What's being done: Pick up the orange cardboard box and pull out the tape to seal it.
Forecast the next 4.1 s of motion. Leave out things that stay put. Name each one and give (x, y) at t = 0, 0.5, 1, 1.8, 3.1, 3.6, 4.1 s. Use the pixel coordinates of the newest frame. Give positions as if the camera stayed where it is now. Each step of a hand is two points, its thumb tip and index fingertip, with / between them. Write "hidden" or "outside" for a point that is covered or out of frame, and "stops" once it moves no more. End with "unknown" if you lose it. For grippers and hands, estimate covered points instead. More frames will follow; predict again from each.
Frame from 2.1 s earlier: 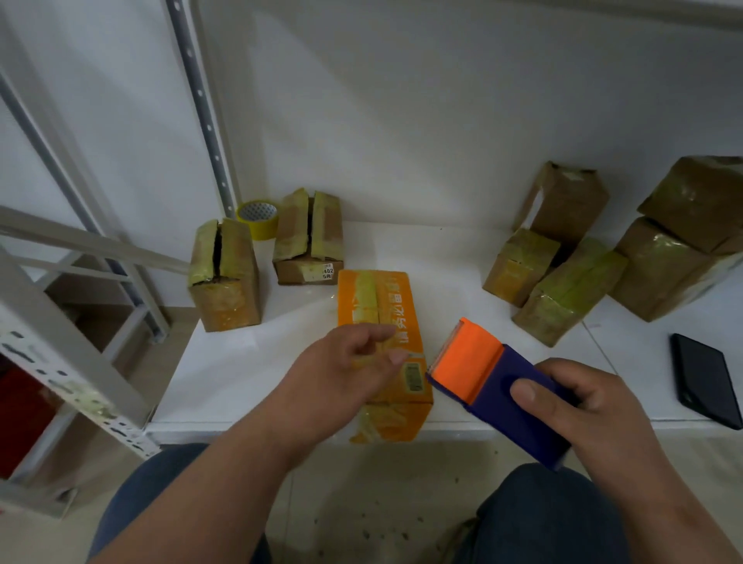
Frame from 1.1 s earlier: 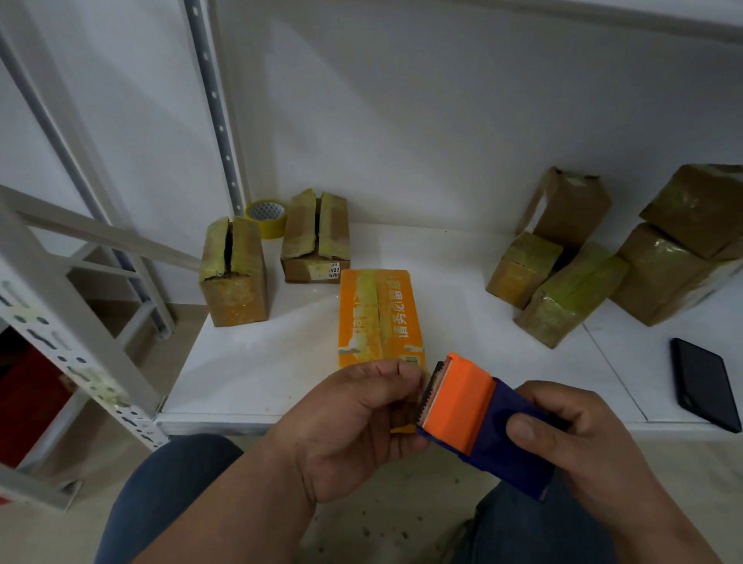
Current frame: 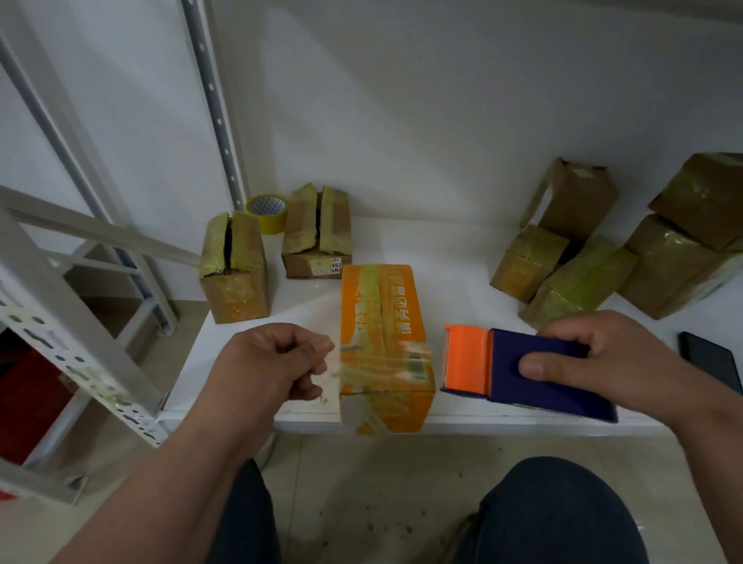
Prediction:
blue and orange tape dispenser: (525, 371) (548, 353) (539, 364) (510, 378) (510, 395) (525, 360) (518, 334)
orange cardboard box: (385, 347) (385, 347) (385, 347) (385, 347) (402, 340) (398, 341) (395, 344)
left hand: (327, 341)/(331, 352) (321, 345)/(325, 355) (335, 357)/(338, 371) (342, 359)/(332, 357) (424, 406)/(414, 326) (417, 402)/(436, 354) (416, 397)/(391, 333)
right hand: (524, 361)/(522, 363) (525, 335)/(543, 348) (506, 347)/(536, 358) (473, 363)/(498, 366) (466, 365)/(489, 382) (498, 326)/(516, 347) (519, 314)/(544, 344)

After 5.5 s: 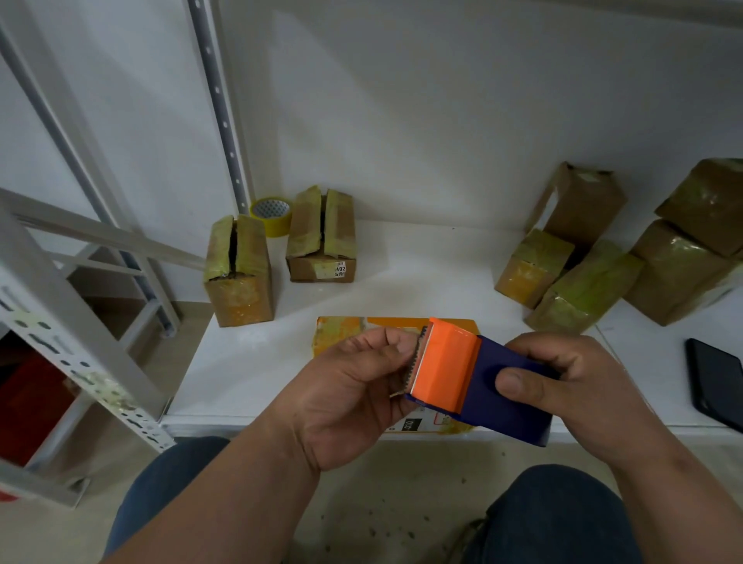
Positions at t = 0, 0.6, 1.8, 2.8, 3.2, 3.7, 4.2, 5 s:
blue and orange tape dispenser: (482, 383) (460, 380) (570, 327) (562, 340) (550, 363) (544, 383) (546, 382) (554, 369)
left hand: (421, 348)/(428, 350) (377, 344)/(395, 347) (295, 320)/(306, 321) (310, 333)/(312, 339) (315, 334)/(316, 343) (314, 337)/(317, 339) (369, 315)/(343, 275) (433, 408)/(413, 307)
right hand: (514, 376)/(498, 380) (462, 375)/(471, 369) (571, 308)/(564, 330) (528, 326)/(551, 331) (541, 355)/(546, 364) (545, 376)/(541, 384) (531, 360)/(539, 372) (527, 350)/(548, 360)

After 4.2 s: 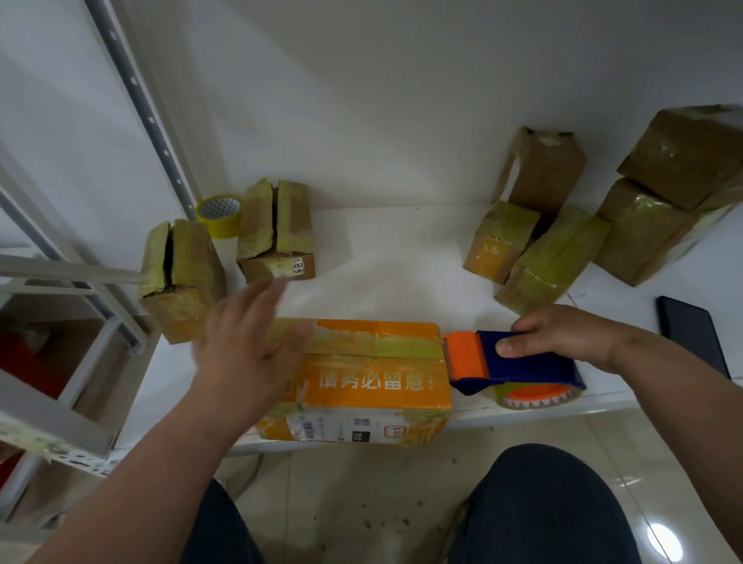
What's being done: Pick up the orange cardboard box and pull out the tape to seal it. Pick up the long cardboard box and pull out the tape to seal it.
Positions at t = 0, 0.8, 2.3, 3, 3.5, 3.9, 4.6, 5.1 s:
blue and orange tape dispenser: (513, 366) (519, 353) (530, 402) (494, 316) (494, 344) (495, 339) (494, 343) (491, 315)
orange cardboard box: (352, 377) (342, 376) (338, 375) (337, 369) (338, 372) (368, 356) (366, 354) (380, 331)
left hand: (310, 322)/(285, 277) (393, 412)/(368, 302) (398, 414)/(361, 299) (369, 391)/(368, 306) (348, 395)/(357, 319) (298, 401)/(362, 345) (370, 413)/(365, 324) (409, 391)/(380, 306)
right hand: (494, 346)/(507, 356) (490, 336)/(513, 343) (482, 383)/(502, 385) (488, 306)/(524, 323) (507, 342)/(510, 345) (505, 335)/(521, 352) (511, 341)/(518, 350) (489, 310)/(513, 331)

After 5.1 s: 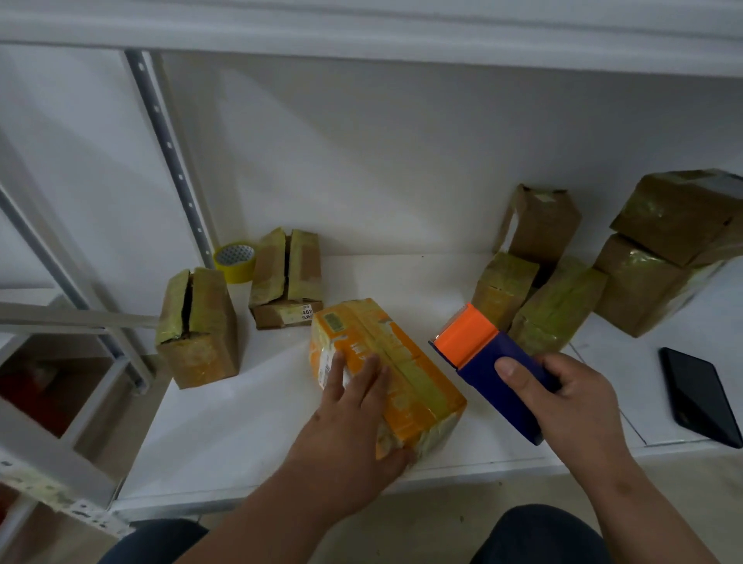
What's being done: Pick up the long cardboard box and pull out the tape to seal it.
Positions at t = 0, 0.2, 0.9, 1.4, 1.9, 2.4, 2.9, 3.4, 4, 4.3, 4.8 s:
blue and orange tape dispenser: (492, 370) (504, 343) (486, 306) (415, 321) (412, 335) (432, 379) (433, 431) (413, 498) (402, 529) (391, 527) (497, 464)
orange cardboard box: (385, 379) (396, 351) (444, 269) stops
long brown cardboard box: (287, 278) (287, 278) (287, 278) (295, 279) (318, 300) (353, 393) (343, 422) stops
left hand: (414, 443)/(386, 356) (406, 396)/(401, 337) (376, 306)/(355, 266) (319, 319)/(296, 294) (336, 343)/(322, 303) (364, 484)/(357, 411) (335, 425)/(329, 391) (347, 444)/(348, 458) (328, 458)/(339, 469) (300, 450)/(313, 461) (261, 454)/(269, 452)
right hand: (490, 365)/(515, 386) (520, 339)/(522, 364) (492, 297)/(507, 329) (418, 313)/(444, 337) (415, 328)/(443, 351) (433, 370)/(463, 397) (437, 428)/(459, 439) (429, 506)/(441, 485) outside/(423, 498) (396, 563)/(395, 500) (465, 446)/(498, 458)

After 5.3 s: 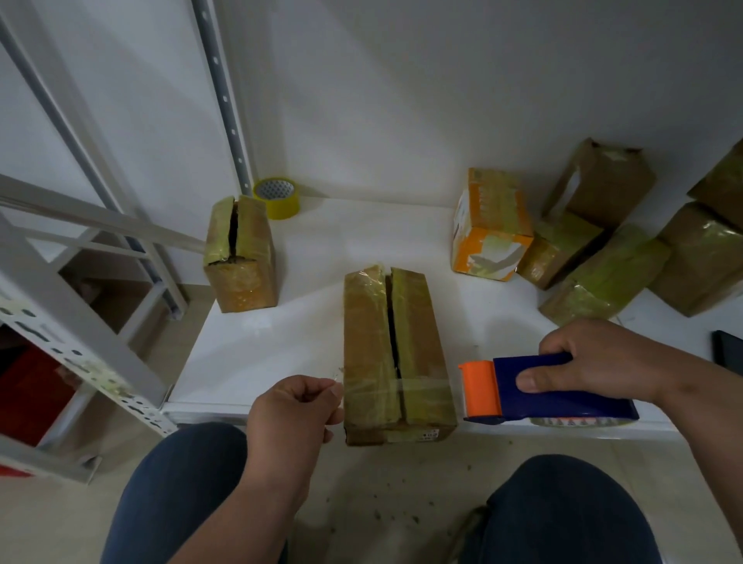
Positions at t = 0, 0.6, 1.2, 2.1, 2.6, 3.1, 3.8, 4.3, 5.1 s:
blue and orange tape dispenser: (543, 392) (527, 398) (508, 381) (507, 382) (525, 385) (535, 381) (521, 401) (532, 378) (551, 371)
long brown cardboard box: (396, 356) (396, 356) (392, 334) (393, 332) (394, 333) (392, 332) (392, 333) (392, 336) (375, 356)
left hand: (332, 389)/(337, 388) (342, 400)/(333, 390) (337, 366)/(324, 332) (428, 412)/(426, 351) (428, 415)/(423, 351) (426, 419)/(421, 351) (430, 418)/(421, 348) (456, 412)/(423, 372) (370, 424)/(372, 368)
right hand: (508, 379)/(538, 381) (491, 385)/(523, 386) (475, 363)/(503, 367) (474, 365)/(502, 369) (499, 365)/(517, 379) (495, 365)/(525, 369) (473, 367)/(501, 380) (494, 343)/(531, 363) (526, 337)/(551, 365)

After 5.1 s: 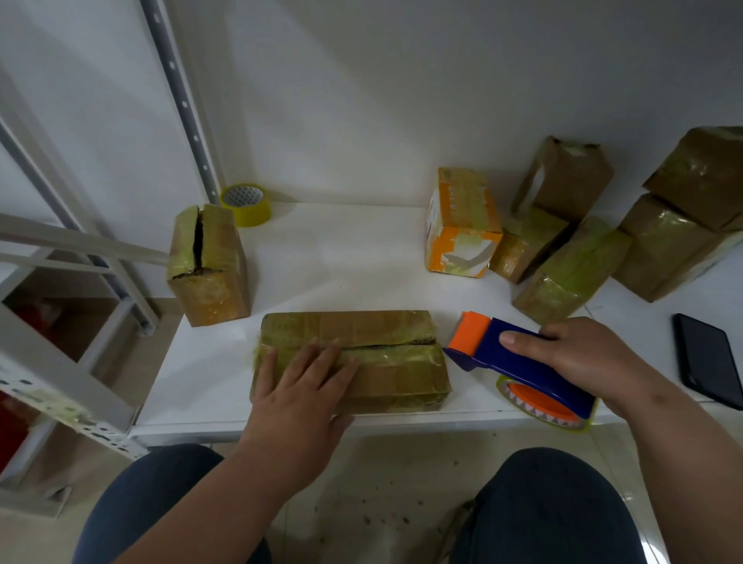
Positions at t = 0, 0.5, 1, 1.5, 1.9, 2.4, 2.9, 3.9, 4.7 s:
blue and orange tape dispenser: (524, 365) (522, 363) (523, 359) (506, 361) (485, 372) (446, 385) (530, 365) (507, 376) (498, 380)
long brown cardboard box: (351, 362) (347, 366) (374, 360) (377, 344) stops
left hand: (350, 432)/(350, 374) (365, 397)/(377, 338) (323, 394)/(372, 364) (369, 407)/(397, 368) (413, 325)/(409, 329) (349, 342)/(362, 354) (307, 357)/(313, 356) (318, 383)/(323, 380) (365, 374)/(326, 326)
right hand: (498, 334)/(524, 359) (502, 333)/(526, 356) (507, 331)/(526, 354) (493, 338)/(513, 356) (472, 355)/(507, 374) (442, 380)/(468, 383) (507, 347)/(523, 356) (473, 360)/(497, 364) (464, 367)/(489, 370)

